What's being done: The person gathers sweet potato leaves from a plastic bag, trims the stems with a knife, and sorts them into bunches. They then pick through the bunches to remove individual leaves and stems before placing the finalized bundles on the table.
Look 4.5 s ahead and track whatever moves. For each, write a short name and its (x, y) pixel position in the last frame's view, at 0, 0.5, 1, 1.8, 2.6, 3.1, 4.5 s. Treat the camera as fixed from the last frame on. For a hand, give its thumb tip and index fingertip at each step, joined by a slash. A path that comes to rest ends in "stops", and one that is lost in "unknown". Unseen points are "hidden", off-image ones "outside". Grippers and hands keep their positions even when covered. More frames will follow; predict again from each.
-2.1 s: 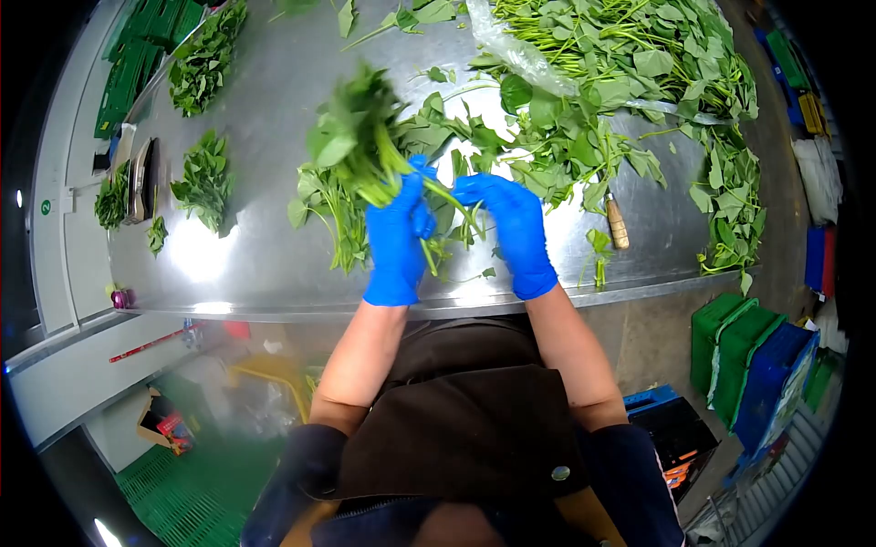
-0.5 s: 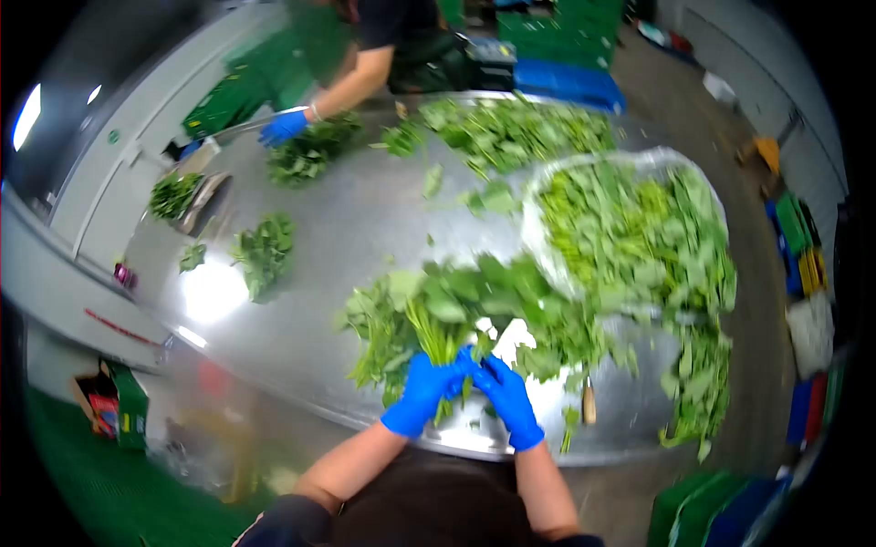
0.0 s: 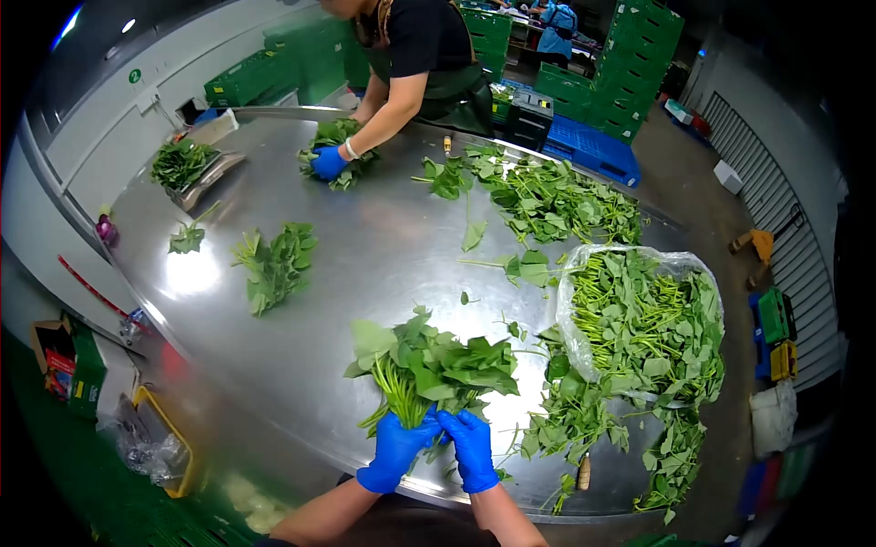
bunch of sweet potato leaves: (400, 380) (407, 374) (414, 380) (332, 386) (350, 372) (397, 387) (417, 381)
long forked leafy stem: hidden hidden hidden hidden (449, 423) (529, 428) (490, 384)
left hand: (439, 422)/(435, 412) (445, 415)/(442, 403) (440, 408)/(442, 391) (346, 399)/(353, 397) (360, 391)/(375, 378) (412, 408)/(422, 409) (454, 424)/(449, 418)
right hand: (442, 417)/(443, 426) (453, 415)/(449, 422) (587, 433)/(576, 416) (488, 449)/(493, 435) (448, 457)/(459, 454) (538, 448)/(538, 443) (480, 427)/(481, 421)

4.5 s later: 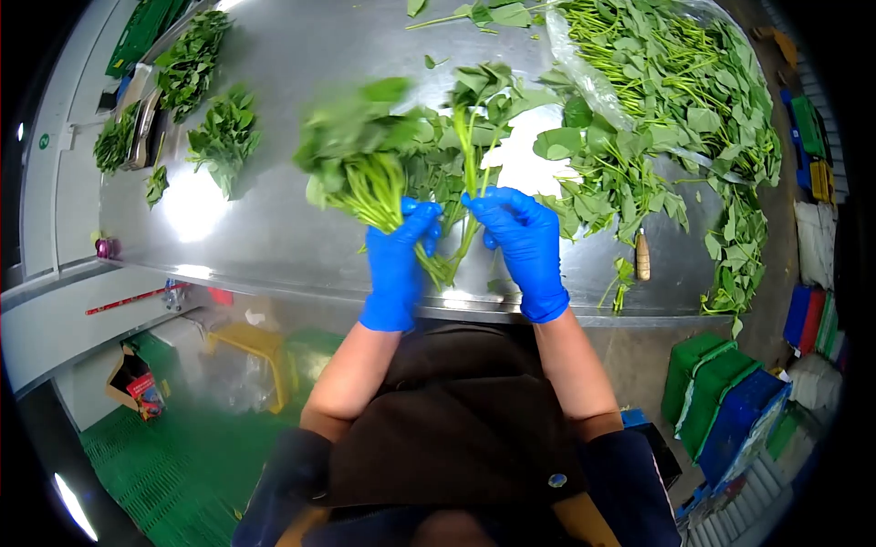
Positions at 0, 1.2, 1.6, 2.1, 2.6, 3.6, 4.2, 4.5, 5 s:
bunch of sweet potato leaves: (367, 172) (114, 237) (417, 153) (399, 153) (380, 152) (307, 170) (312, 166) (365, 167) (380, 159)
long forked leafy stem: (471, 144) (475, 168) (475, 168) (475, 168) (475, 168) (475, 168) (525, 141) (548, 112) (454, 154)
left hand: (438, 213)/(431, 208) (139, 235)/(146, 228) (489, 218)/(474, 200) (476, 215)/(463, 195) (451, 186)/(443, 173) (358, 186)/(356, 175) (336, 188)/(357, 162) (405, 183)/(412, 195) (455, 209)/(443, 204)
right hand: (474, 209)/(475, 200) (515, 237)/(514, 235) (512, 222)/(512, 216) (537, 235)/(527, 228) (588, 199)/(566, 188) (536, 202)/(521, 206) (529, 213)/(516, 208) (549, 211)/(519, 214) (490, 218)/(458, 236)

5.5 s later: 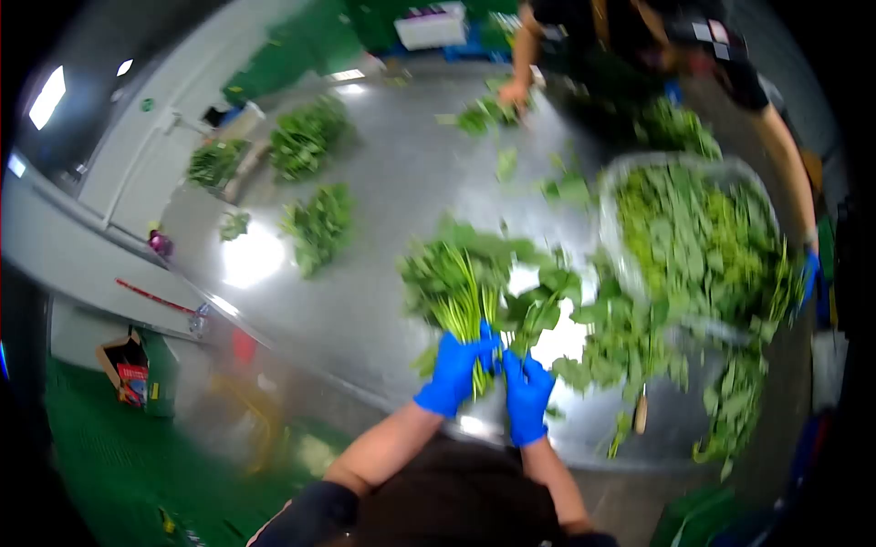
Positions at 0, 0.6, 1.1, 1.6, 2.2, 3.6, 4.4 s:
bunch of sweet potato leaves: (452, 293) (455, 279) (457, 307) (455, 299) (471, 307) (365, 279) (436, 313)
slender leafy sprig: hidden (511, 364) (537, 300) (489, 302) hidden hidden hidden
left hand: (497, 342)/(490, 332) (495, 322)/(484, 311) (497, 340)/(490, 335) (497, 338)/(485, 332) (511, 357)/(504, 350) (387, 300)/(395, 297) (472, 358)/(467, 345)
right hand: (508, 357)/(508, 370) (573, 369)/(560, 362) (520, 379)/(512, 365) (499, 381)/(505, 363) (526, 362)/(528, 357) (529, 365)/(539, 357) (560, 373)/(567, 369)

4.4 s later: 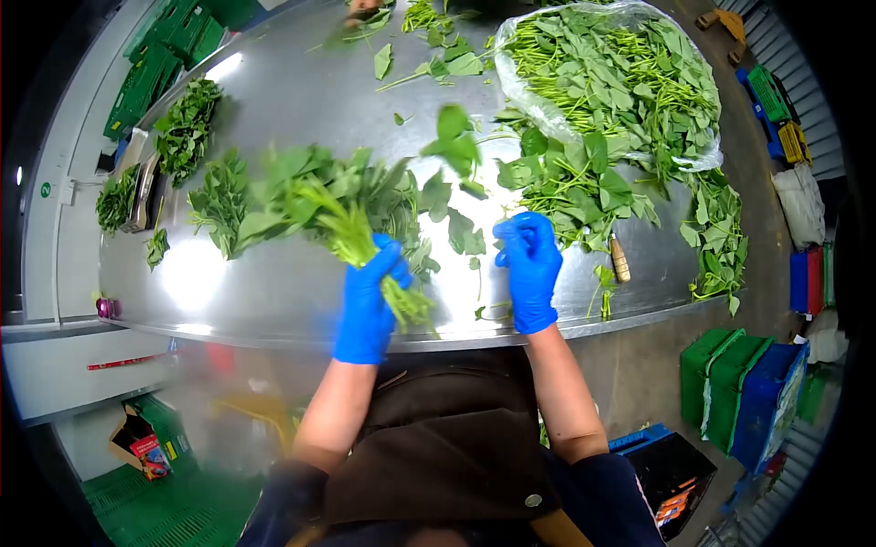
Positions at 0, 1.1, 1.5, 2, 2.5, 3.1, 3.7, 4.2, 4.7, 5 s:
bunch of sweet potato leaves: (335, 216) (299, 205) (289, 198) (348, 202) (334, 209) (274, 259) (285, 232) (341, 210) (285, 230) (305, 221)
thick-stemmed leafy sprig: hidden hidden hidden hidden hidden (410, 241) (478, 218) (406, 209) hidden hidden
left hand: (394, 250)/(385, 238) (352, 228)/(341, 227) (353, 240)/(344, 233) (396, 261)/(387, 252) (372, 259)/(363, 248) (294, 265)/(305, 261) (304, 247)/(309, 253) (407, 255)/(389, 248) (327, 247)/(324, 246) (347, 251)/(344, 250)
right hand: (504, 232)/(510, 226) (461, 220)/(480, 203) (444, 231)/(454, 207) (401, 247)/(398, 242) (386, 244)/(380, 241) (417, 297)/(431, 292) (501, 279)/(510, 265) (436, 282)/(446, 270) (445, 266)/(456, 275) (433, 263)/(448, 271)

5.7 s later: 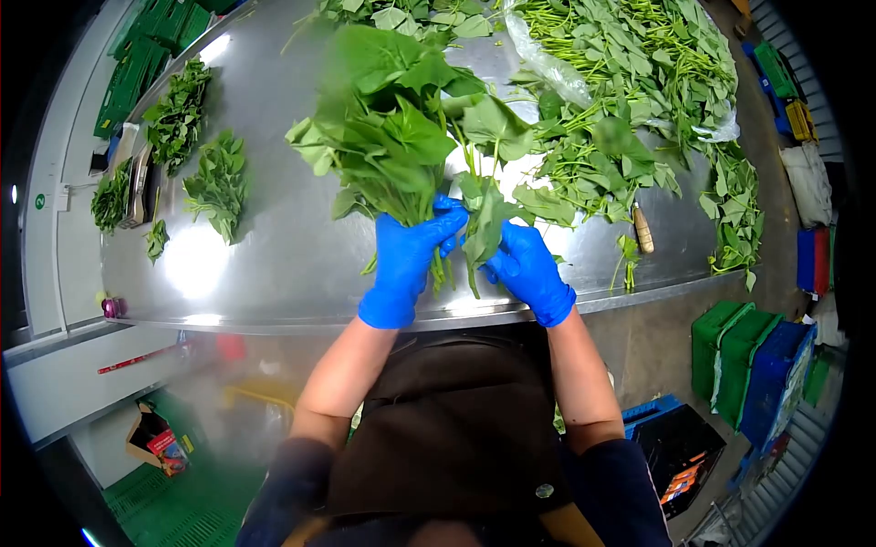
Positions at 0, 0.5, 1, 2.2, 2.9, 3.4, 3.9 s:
bunch of sweet potato leaves: (389, 150) (359, 146) (324, 164) (303, 187) (277, 225) (299, 220) (343, 197)
pale-stemmed leafy sprig: (479, 185) (437, 195) hidden hidden hidden hidden hidden
broad-leaved stems: hidden hidden hidden (402, 200) (402, 200) (447, 182) (453, 163)
left hand: (457, 216)/(441, 204) (427, 206)/(420, 188) (381, 191)/(372, 186) (348, 209)/(341, 193) (300, 240)/(308, 236) (330, 236)/(334, 235) (403, 224)/(391, 219)
right hand: (482, 252)/(477, 238) (468, 265)/(459, 216) (483, 204)/(471, 194) (492, 184)/(476, 184) (406, 255)/(417, 273) (464, 259)/(456, 268) (477, 241)/(464, 253)

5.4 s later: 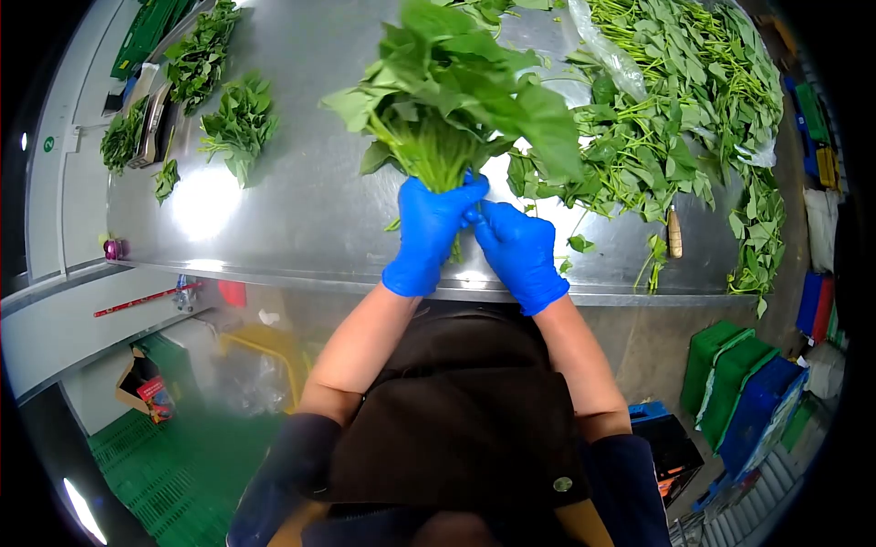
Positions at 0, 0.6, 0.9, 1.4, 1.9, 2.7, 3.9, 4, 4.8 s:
bunch of sweet potato leaves: (438, 123) (351, 147) (359, 146) (321, 151) (328, 185) (304, 258) (361, 164) (369, 149) (362, 150)
long leafy stalk: hidden hidden hidden hidden hidden (426, 197) (420, 173) (419, 155) hidden
left hand: (479, 182)/(467, 177) (417, 178)/(408, 172) (413, 190)/(417, 180) (377, 179)/(382, 172) (390, 221)/(395, 221) (329, 256)/(343, 254) (418, 186)/(414, 177) (431, 188)/(429, 175) (420, 193)/(411, 181)
right hand: (481, 216)/(480, 206) (499, 187)/(480, 181) (453, 194)/(448, 206) (498, 185)/(484, 174) (429, 244)/(428, 236) (472, 262)/(480, 238) (537, 196)/(525, 179) (508, 183)/(488, 180) (446, 178)/(437, 171)

